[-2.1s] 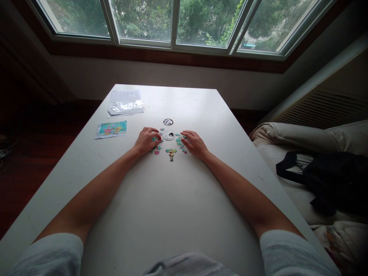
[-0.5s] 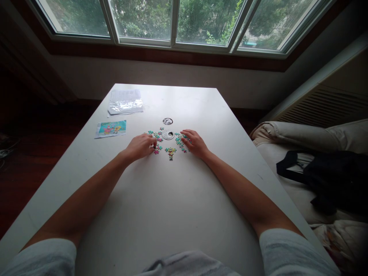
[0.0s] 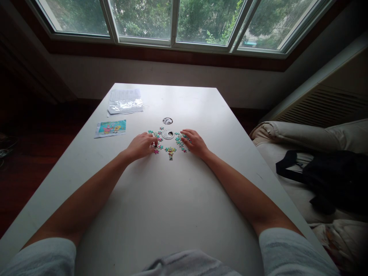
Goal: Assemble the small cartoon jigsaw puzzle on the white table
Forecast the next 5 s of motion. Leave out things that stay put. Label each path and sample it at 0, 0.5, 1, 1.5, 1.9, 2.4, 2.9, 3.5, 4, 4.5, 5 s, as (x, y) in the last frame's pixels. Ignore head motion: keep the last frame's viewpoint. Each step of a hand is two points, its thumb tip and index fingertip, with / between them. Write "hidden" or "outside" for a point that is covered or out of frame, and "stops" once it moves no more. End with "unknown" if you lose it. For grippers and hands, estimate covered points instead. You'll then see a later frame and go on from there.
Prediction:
small green patterned puzzle piece: hidden hidden hidden hidden (155, 146) (162, 146) (167, 149) (168, 154) (169, 156) stops
left hand: (154, 148)/(156, 147) (154, 147)/(157, 146) (154, 147)/(155, 146) (154, 147)/(155, 147) (156, 151)/(153, 148) (160, 148)/(161, 145) (166, 151)/(165, 147) (166, 155)/(166, 155) (168, 156)/(167, 156) stops

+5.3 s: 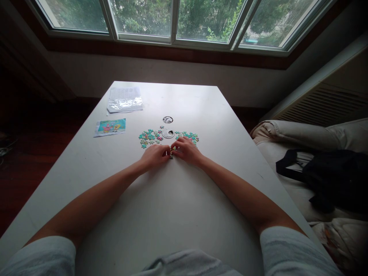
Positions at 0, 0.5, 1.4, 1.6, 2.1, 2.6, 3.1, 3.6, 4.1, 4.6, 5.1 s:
yellow-green puzzle piece: hidden hidden hidden hidden hidden hidden hidden (157, 144) (168, 145) (171, 147) (174, 150)
left hand: (169, 156)/(169, 157) (149, 136)/(148, 137) (152, 140)/(150, 141) (152, 140)/(151, 142) (152, 144)/(153, 143) (154, 144)/(154, 143) (154, 146)/(156, 143) (154, 145)/(157, 143) (167, 146)/(168, 143) (170, 147)/(168, 147) (170, 153)/(170, 153)

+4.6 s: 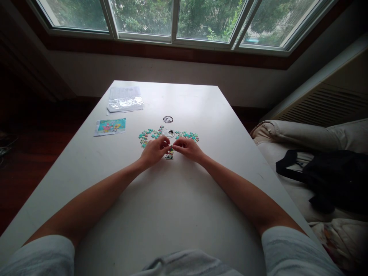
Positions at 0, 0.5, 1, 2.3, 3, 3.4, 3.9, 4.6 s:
left hand: (171, 147)/(169, 146) (171, 153)/(171, 152) (170, 153)/(171, 153) (171, 153)/(174, 153) (146, 136)/(141, 139) (153, 140)/(148, 141) (152, 142)/(151, 142) (153, 142)/(156, 142)

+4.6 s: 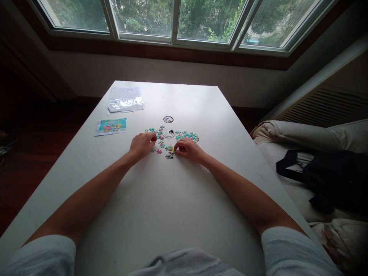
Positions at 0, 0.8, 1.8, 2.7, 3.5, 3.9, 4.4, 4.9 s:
small teal puzzle piece: (155, 141) (167, 149) (168, 151) (168, 154) (167, 151) stops
left hand: (154, 141)/(156, 142) (168, 148)/(168, 149) (169, 150)/(169, 150) (169, 156)/(170, 155) (152, 137)/(152, 136) (153, 139)/(154, 138) (150, 140)/(151, 139) (152, 144)/(152, 140)

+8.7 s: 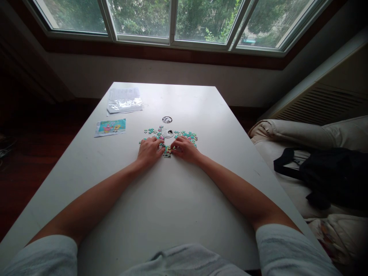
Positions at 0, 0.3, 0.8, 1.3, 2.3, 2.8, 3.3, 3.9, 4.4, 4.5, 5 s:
left hand: (164, 147)/(165, 144) (163, 147)/(164, 145) (163, 148)/(164, 147) (163, 147)/(165, 145) (165, 149)/(171, 144) (160, 143)/(164, 137) stops
right hand: (171, 151)/(172, 150) (171, 151)/(172, 150) (171, 151)/(172, 150) (173, 148)/(172, 148) (176, 144)/(174, 143) stops

